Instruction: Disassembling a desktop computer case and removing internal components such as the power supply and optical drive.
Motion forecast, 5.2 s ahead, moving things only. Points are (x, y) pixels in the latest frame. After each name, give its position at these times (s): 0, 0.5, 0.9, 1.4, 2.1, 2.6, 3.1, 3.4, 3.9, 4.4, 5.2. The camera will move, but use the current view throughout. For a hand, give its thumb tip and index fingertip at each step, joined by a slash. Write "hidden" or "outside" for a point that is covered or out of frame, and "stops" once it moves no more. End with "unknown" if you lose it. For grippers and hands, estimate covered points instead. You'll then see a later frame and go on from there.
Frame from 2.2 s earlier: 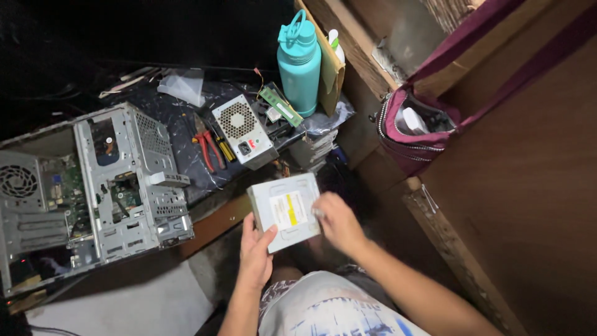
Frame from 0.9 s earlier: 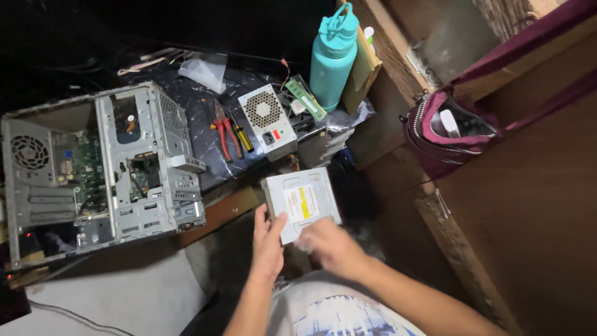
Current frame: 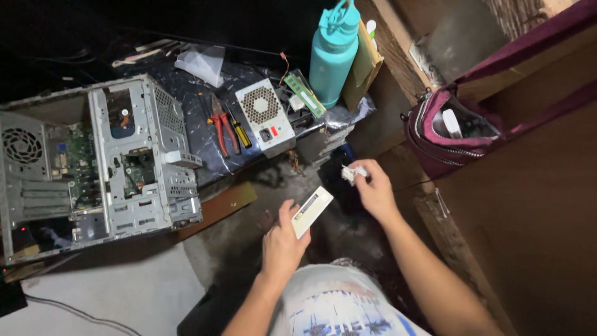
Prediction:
silver optical drive: (312, 212) (311, 208) (305, 215) (259, 218) (250, 217) (245, 217) (251, 209) (272, 204) (279, 214) (274, 219) (270, 217)
crumpled white tissue: (353, 173) (342, 199) (340, 193) (245, 170) (204, 134) stops
small black brush: hidden hidden hidden hidden hidden hidden (215, 163) (251, 218) (302, 190) (309, 183) (293, 222)
left hand: (307, 228)/(291, 202) (316, 237)/(316, 209) (287, 216)/(297, 212) (245, 226)/(256, 218) (236, 226)/(249, 221) (229, 222)/(244, 215) (232, 216)/(244, 209) (249, 216)/(262, 209) (261, 224)/(271, 214) (256, 232)/(266, 220) (254, 230)/(262, 219)
right hand: (356, 176)/(354, 168) (335, 203)/(328, 197) (341, 191)/(332, 190) (253, 174)/(242, 163) (208, 119)/(204, 107) (225, 95)/(226, 86) (229, 168)/(218, 153) (274, 218)/(265, 211) (302, 197)/(306, 191) (303, 186)/(309, 181) (287, 220)/(287, 213)

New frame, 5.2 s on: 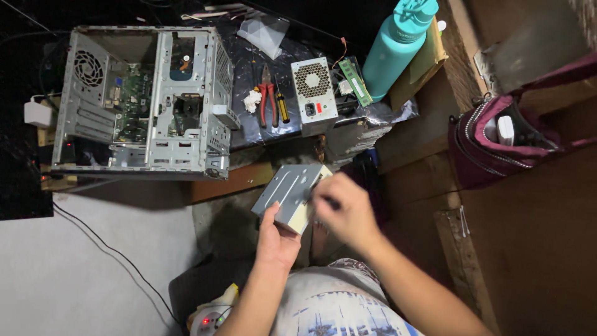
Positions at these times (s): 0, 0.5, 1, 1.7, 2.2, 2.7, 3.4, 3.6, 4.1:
silver optical drive: (293, 196) (289, 196) (296, 199) (299, 188) (302, 173) (312, 171) (319, 184) (315, 185) (318, 195)
small black brush: (325, 201) (327, 188) (313, 201) (313, 200) hidden hidden hidden hidden hidden
left hand: (276, 204)/(284, 196) (275, 204)/(284, 197) (279, 206)/(288, 198) (296, 214)/(281, 188) (305, 204)/(275, 187) (307, 208)/(288, 182) (300, 218)/(294, 185) (296, 220)/(301, 188) (303, 215)/(312, 206)
right hand: (319, 198)/(321, 191) (319, 202)/(318, 194) (316, 207)/(316, 201) (331, 208)/(323, 195) unknown

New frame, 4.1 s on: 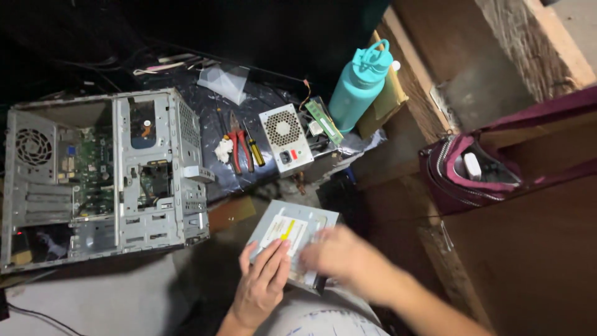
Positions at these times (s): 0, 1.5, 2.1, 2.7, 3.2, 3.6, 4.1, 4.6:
silver optical drive: (293, 243) (300, 250) (298, 240) (288, 219) (285, 159) (295, 138) stops
small black brush: hidden (313, 217) (287, 268) (265, 250) hidden hidden hidden hidden
left hand: (281, 265)/(288, 257) (290, 265)/(278, 240) (286, 271)/(269, 244) (273, 250)/(257, 225) (265, 168)/(258, 150) (280, 145)/(271, 144) (270, 140)/(266, 139) (258, 144)/(262, 144)
right hand: (334, 258)/(312, 246) (339, 229)/(327, 215) (311, 261)/(303, 256) (285, 254)/(279, 241) (327, 176)/(323, 172) (330, 149)/(326, 155) (331, 149)/(329, 158) (339, 146)/(332, 155)

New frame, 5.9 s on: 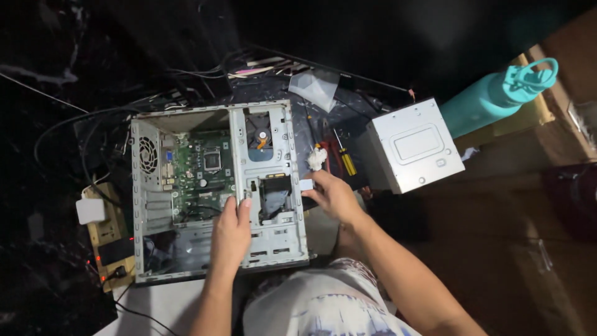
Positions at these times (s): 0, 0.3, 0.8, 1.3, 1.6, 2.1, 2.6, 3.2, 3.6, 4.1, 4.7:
open desktop computer case: (219, 191) (225, 186) (223, 176) (219, 183) (214, 183) (216, 178) stops
black SATA cable: (201, 209) (201, 209) hidden hidden hidden (222, 198) (129, 189) (261, 167) (423, 218) (501, 183) (525, 161)
left hand: (248, 200)/(241, 200) (250, 196)/(247, 203) (247, 181)/(249, 188) (224, 180)/(252, 180) (220, 181)/(246, 181) (229, 179)/(236, 175) (127, 184)/(137, 189) (231, 148)/(234, 149) (388, 195)/(387, 196) (411, 124)/(410, 135) (426, 134)/(415, 135)
right hand: (304, 194)/(306, 180) (307, 191)/(309, 180) (304, 170)/(309, 156) (325, 205)/(327, 187) (317, 202)/(310, 179) (307, 197)/(305, 174) (308, 184)/(303, 173) (306, 203)/(298, 203) (377, 214)/(373, 221) (467, 211)/(463, 211) (464, 187)/(470, 184)

